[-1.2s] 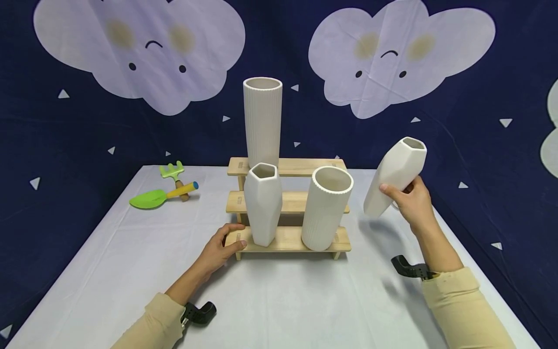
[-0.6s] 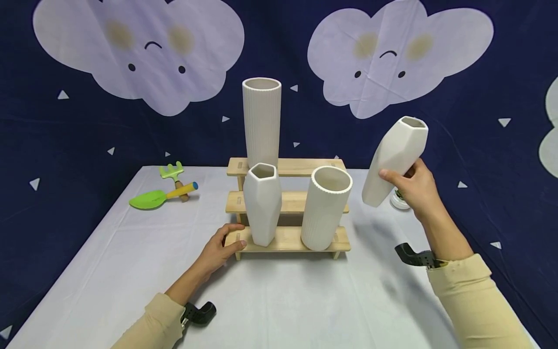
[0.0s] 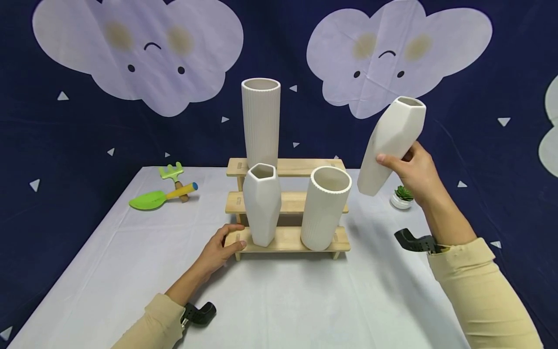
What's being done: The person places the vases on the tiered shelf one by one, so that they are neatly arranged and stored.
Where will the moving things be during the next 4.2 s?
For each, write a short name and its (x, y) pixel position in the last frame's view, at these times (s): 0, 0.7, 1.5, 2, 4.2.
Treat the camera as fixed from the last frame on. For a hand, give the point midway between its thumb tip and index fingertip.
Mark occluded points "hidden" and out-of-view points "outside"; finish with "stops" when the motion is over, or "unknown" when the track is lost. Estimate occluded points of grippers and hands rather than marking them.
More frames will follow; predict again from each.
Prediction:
tall white faceted vase: (391, 145) (380, 131) (356, 121) (343, 121) hidden
right hand: (387, 147) (376, 132) (350, 125) (339, 127) unknown

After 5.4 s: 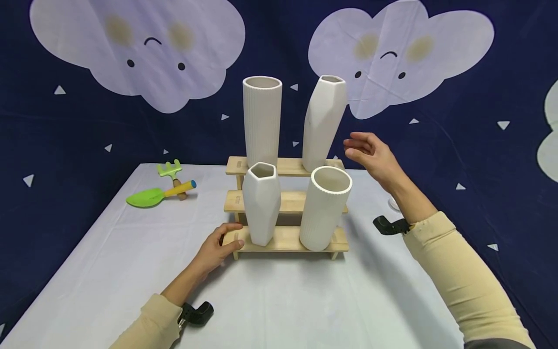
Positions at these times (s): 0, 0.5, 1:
right hand: (349, 142) (356, 156) unknown

